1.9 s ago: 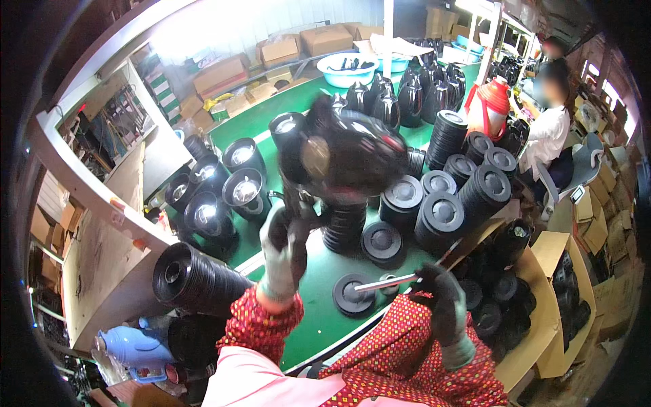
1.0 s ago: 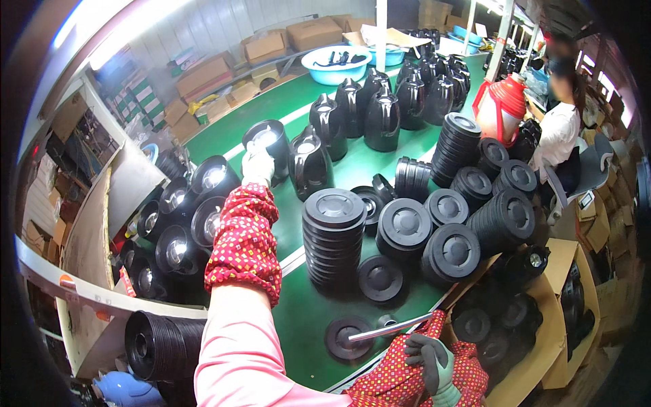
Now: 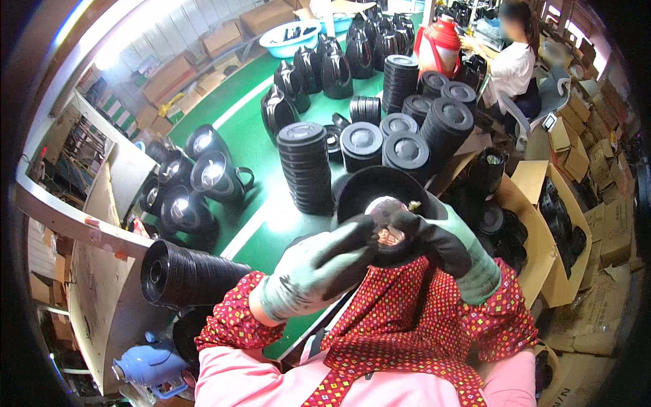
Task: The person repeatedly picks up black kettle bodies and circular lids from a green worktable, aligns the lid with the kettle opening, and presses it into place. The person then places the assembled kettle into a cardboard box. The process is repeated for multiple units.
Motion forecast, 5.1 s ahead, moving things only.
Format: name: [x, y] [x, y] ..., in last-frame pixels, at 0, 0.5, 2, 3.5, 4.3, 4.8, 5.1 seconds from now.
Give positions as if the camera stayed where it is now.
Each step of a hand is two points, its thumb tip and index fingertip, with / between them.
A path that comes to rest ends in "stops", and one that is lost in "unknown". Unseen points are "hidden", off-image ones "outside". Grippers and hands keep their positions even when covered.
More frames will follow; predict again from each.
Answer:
glossy black kettle: [381, 212] [340, 276] [385, 285] [426, 296] [427, 308] [447, 295] [447, 295]
round black plastic lid: [348, 183] [348, 183] [434, 273] [483, 305] [439, 267] [455, 268] [455, 268]
metal T-handle wrench: [364, 221] [364, 221] [364, 221] [364, 221] [369, 220] [394, 220] [463, 242]
left hand: [360, 271]/[367, 251] [345, 291]/[343, 254] [331, 274]/[330, 246] [389, 277]/[396, 267] [362, 250]/[368, 214] [364, 234]/[386, 212] [451, 261]/[471, 219]
right hand: [399, 214]/[387, 188] [366, 257]/[350, 240] [428, 251]/[414, 238] [445, 341]/[472, 284] [422, 263]/[414, 258] [464, 235]/[459, 215] [455, 228]/[457, 218]

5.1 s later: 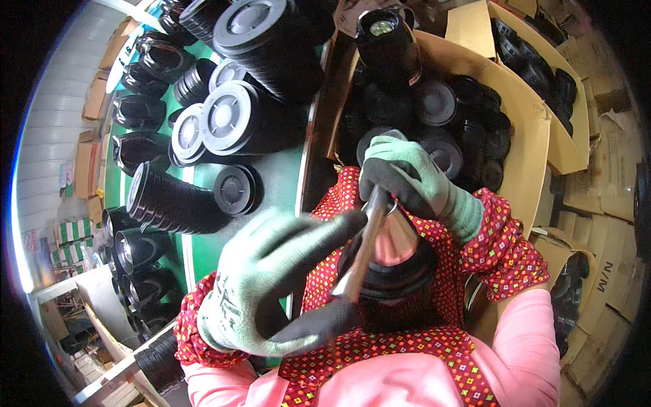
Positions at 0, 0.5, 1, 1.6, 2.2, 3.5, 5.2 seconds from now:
glossy black kettle: [392, 297] [392, 297] [392, 297] [392, 297] [392, 297] [426, 292] [367, 313]
round black plastic lid: [392, 267] hidden hidden [394, 280] [408, 265] [477, 260] [365, 266]
metal T-handle wrench: [374, 232] [386, 222] [384, 222] [385, 235] [414, 229] [259, 221] [259, 221]
left hand: [339, 307]/[347, 214] [467, 268]/[479, 221] [436, 352]/[441, 301] [361, 262]/[361, 226] [397, 246]/[407, 207] [368, 331]/[371, 270] [200, 260]/[189, 226]
right hand: [369, 187]/[364, 170] [376, 219]/[360, 231] [370, 229]/[362, 218] [411, 269]/[401, 207] [458, 243]/[430, 214] [484, 271]/[459, 213] [464, 183]/[445, 144]

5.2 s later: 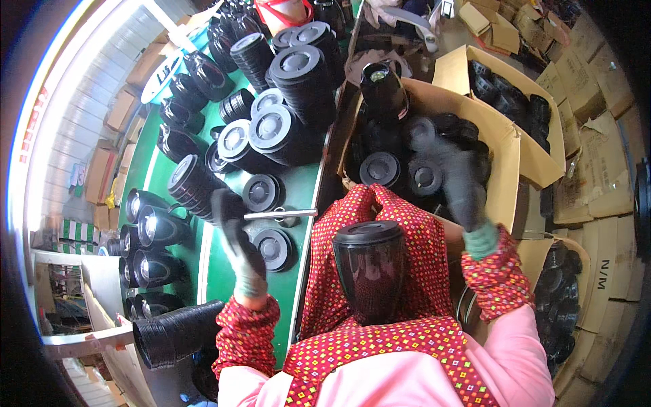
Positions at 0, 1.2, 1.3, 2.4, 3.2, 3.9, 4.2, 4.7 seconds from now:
glossy black kettle: [370, 275] [403, 271] [407, 268] [294, 313] [261, 335] [218, 317] [256, 259] [322, 267]
round black plastic lid: [368, 233] [422, 230] [434, 231] [288, 172] [153, 329] [146, 341] stops
round black plastic lid: [272, 249] [272, 249] [272, 249] [272, 249] [281, 259] [293, 271] [350, 250] [395, 226]
left hand: [237, 222]/[231, 199] [374, 274]/[373, 235] [364, 283]/[360, 241] [306, 318]/[315, 290] [274, 330]/[275, 302] [271, 317]/[277, 290] [305, 285]/[314, 258] [335, 262]/[342, 237]
right hand: [434, 166]/[420, 144] [420, 261]/[416, 216] [432, 248]/[425, 197] [293, 196]/[294, 145] [163, 312]/[160, 292] [262, 282]/[257, 263] [327, 273]/[317, 233] [387, 282]/[387, 203]

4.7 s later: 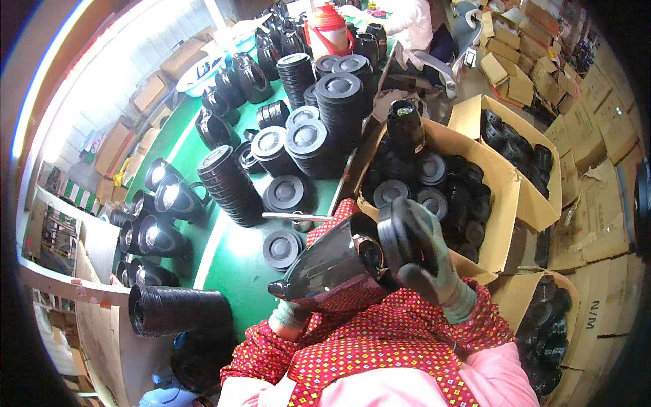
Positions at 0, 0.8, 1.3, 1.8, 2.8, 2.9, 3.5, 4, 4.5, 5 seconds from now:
glossy black kettle: [334, 267] [361, 256] [355, 261] [361, 279] [368, 270] [367, 271] [353, 270] [406, 275] [395, 274] [394, 255]
round black plastic lid: [403, 239] [427, 234] [404, 244] [414, 262] [417, 269] [422, 268] [422, 264] [406, 232] [395, 243] [403, 212]
metal T-handle wrench: [299, 218] [299, 218] [299, 218] [299, 218] [299, 218] [299, 218] [299, 218] [299, 218] [301, 220] [375, 191]
left hand: [346, 263]/[355, 243] [329, 266]/[316, 235] [344, 271]/[350, 242] [332, 283]/[322, 249] [336, 266]/[342, 232] [326, 266]/[329, 238] [332, 271]/[348, 256] [348, 298]/[361, 270] [275, 231]/[282, 215] [354, 218]/[367, 175]
right hand: [398, 273]/[403, 209] [426, 235]/[407, 199] [391, 274]/[396, 201] [424, 230]/[400, 218] [419, 239]/[396, 227] [426, 240]/[399, 224] [415, 297]/[417, 250] [407, 225]/[406, 223] [405, 242]/[401, 239] [385, 198]/[379, 181]

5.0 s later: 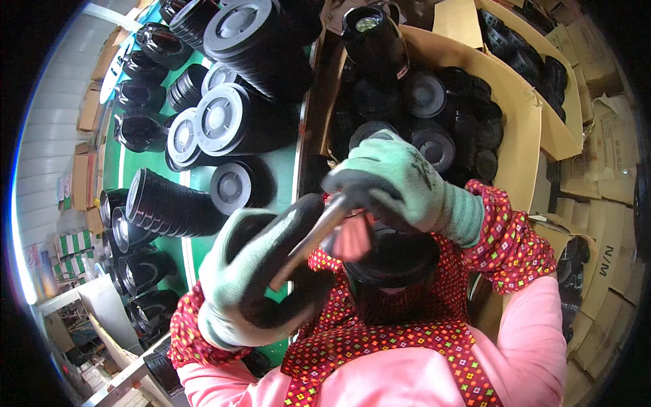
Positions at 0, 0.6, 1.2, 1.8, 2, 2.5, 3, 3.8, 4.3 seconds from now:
glossy black kettle: [392, 287] [392, 287] [392, 287] [392, 287] [392, 287] [392, 287] [392, 287] [351, 233] [56, 208]
round black plastic lid: [392, 258] hidden hidden [383, 248] [388, 253] [379, 254] [366, 257] hidden hidden
metal T-handle wrench: [334, 226] hidden hidden [390, 204] [392, 210] [389, 219] [380, 204] [280, 210] [280, 210]
left hand: [310, 275]/[310, 203] [459, 283]/[476, 242] [452, 276]/[465, 212] [365, 191]/[374, 171] [370, 193]/[378, 168] [391, 214]/[397, 190] [356, 198]/[354, 176] [312, 316]/[286, 270] [87, 226]/[88, 209]
right hand: [361, 202]/[344, 175] [382, 206]/[369, 191] [381, 219]/[370, 205] [418, 258]/[408, 184] [431, 250]/[410, 187] [422, 252]/[411, 203] [414, 267]/[409, 185] [425, 166]/[381, 158] [298, 225]/[290, 213]

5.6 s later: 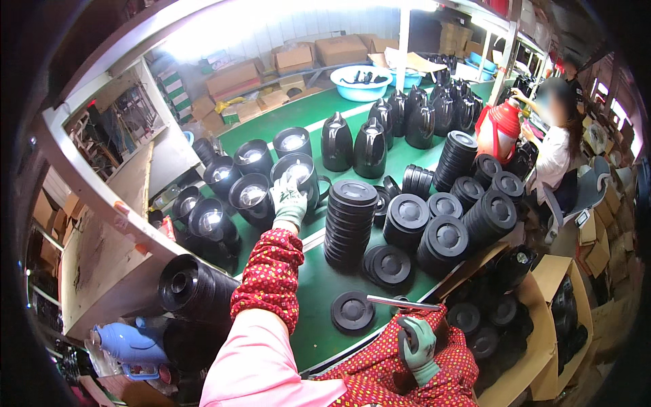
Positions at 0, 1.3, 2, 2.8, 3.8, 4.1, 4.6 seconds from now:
glossy black kettle: [297, 181] [376, 355] [336, 314] [403, 375] [442, 397] [435, 382] [432, 392]
round black plastic lid: [391, 266] [391, 266] [392, 265] [448, 379] [473, 406] [468, 397] outside
left hand: [305, 195]/[296, 176] [377, 368]/[399, 336] [331, 316]/[350, 308] [371, 357]/[380, 341] [385, 341]/[391, 324] [396, 357]/[407, 336] [393, 360]/[407, 341]
right hand: [400, 334]/[402, 321] [427, 331]/[402, 315] [378, 284]/[408, 248] [428, 405]/[463, 350] [474, 404]/[487, 357] [475, 406]/[482, 362] outside/[472, 380]

